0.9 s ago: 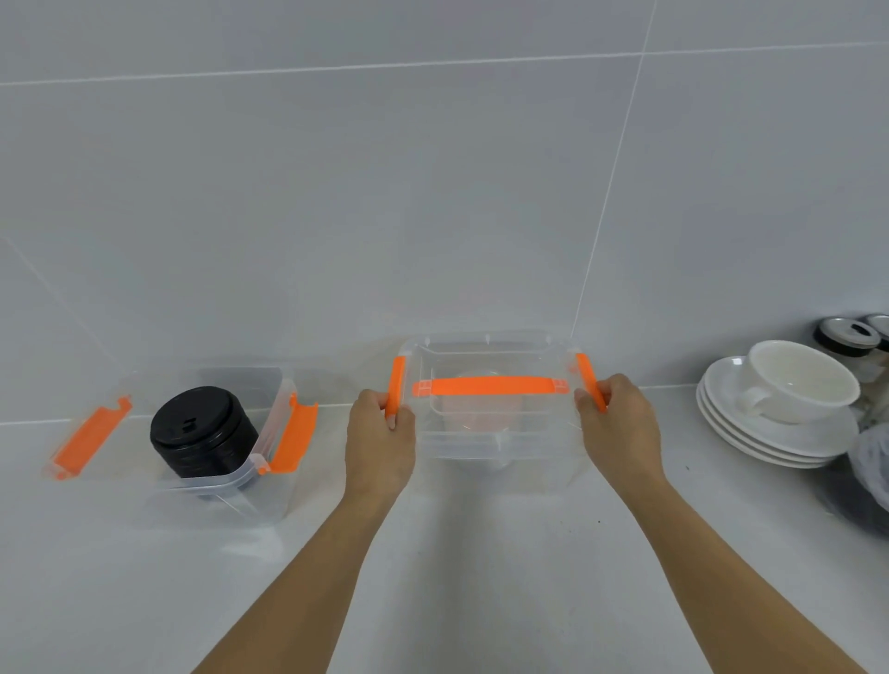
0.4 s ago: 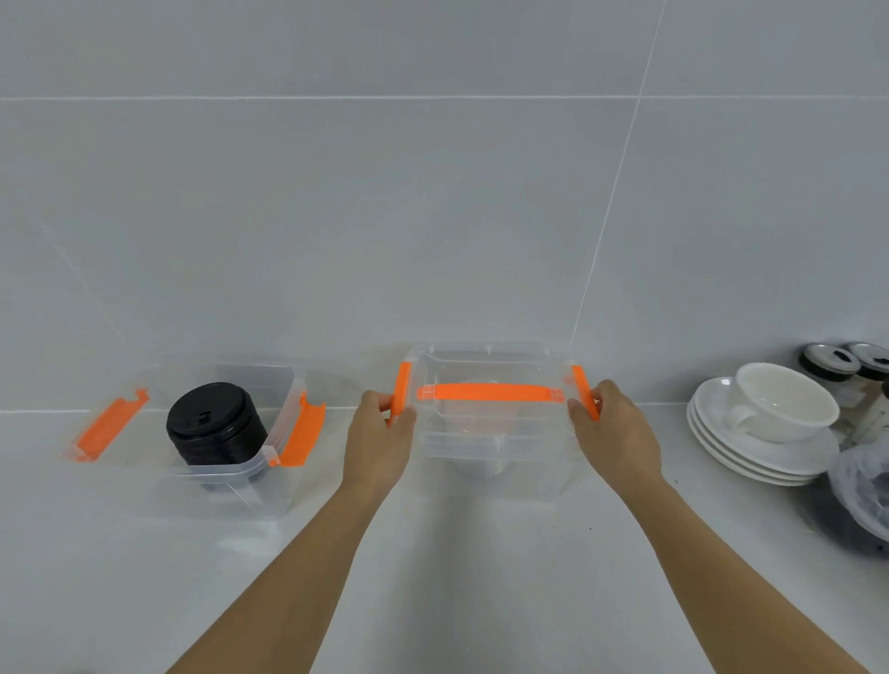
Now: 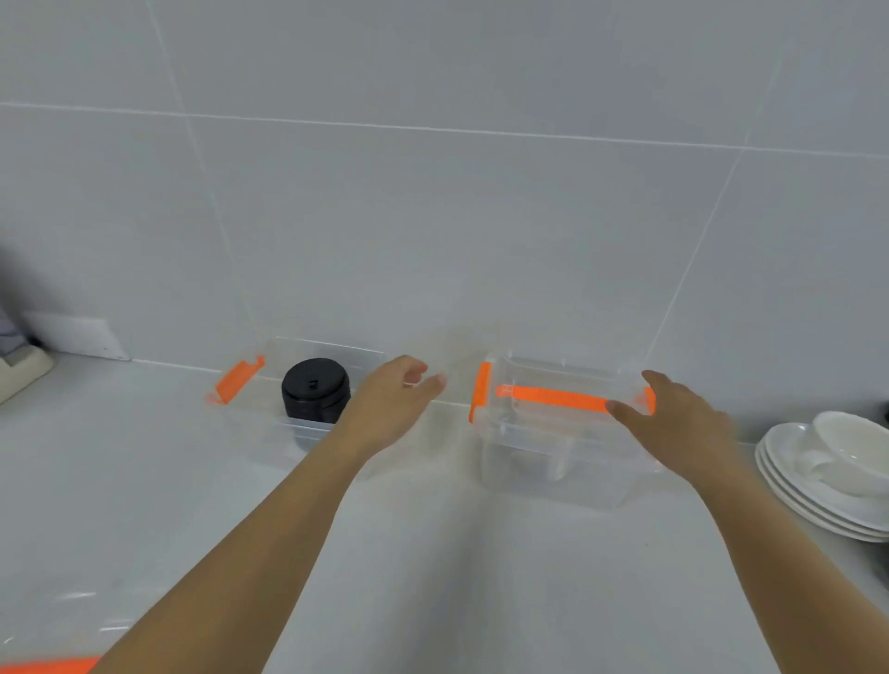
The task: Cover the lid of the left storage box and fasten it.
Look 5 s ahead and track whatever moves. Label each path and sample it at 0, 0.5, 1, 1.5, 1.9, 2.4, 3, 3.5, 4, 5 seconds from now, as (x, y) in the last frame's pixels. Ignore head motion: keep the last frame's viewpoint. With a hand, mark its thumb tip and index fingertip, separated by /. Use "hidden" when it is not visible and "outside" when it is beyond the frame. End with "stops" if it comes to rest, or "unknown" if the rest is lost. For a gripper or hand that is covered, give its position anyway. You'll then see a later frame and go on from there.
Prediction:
clear plastic lid with orange handle: (56, 645) (56, 645) (56, 645) outside (70, 634) (173, 463) (266, 372) (294, 369) (301, 378) (310, 379)
left hand: (441, 368)/(426, 361) (168, 428)/(177, 356) outside/(11, 499) outside/(5, 580) (14, 601)/(9, 528) (81, 408)/(87, 400) (166, 342)/(185, 327) (210, 328)/(249, 329) (242, 376)/(253, 347) (237, 369)/(232, 369)
right hand: (609, 398)/(643, 374) (347, 439)/(409, 363) (54, 619)/(182, 510) outside/(200, 589) (127, 623)/(213, 549) (269, 442)/(303, 434) (364, 369)/(375, 365) (356, 372)/(377, 367) (348, 401)/(366, 381) (362, 390)/(386, 404)

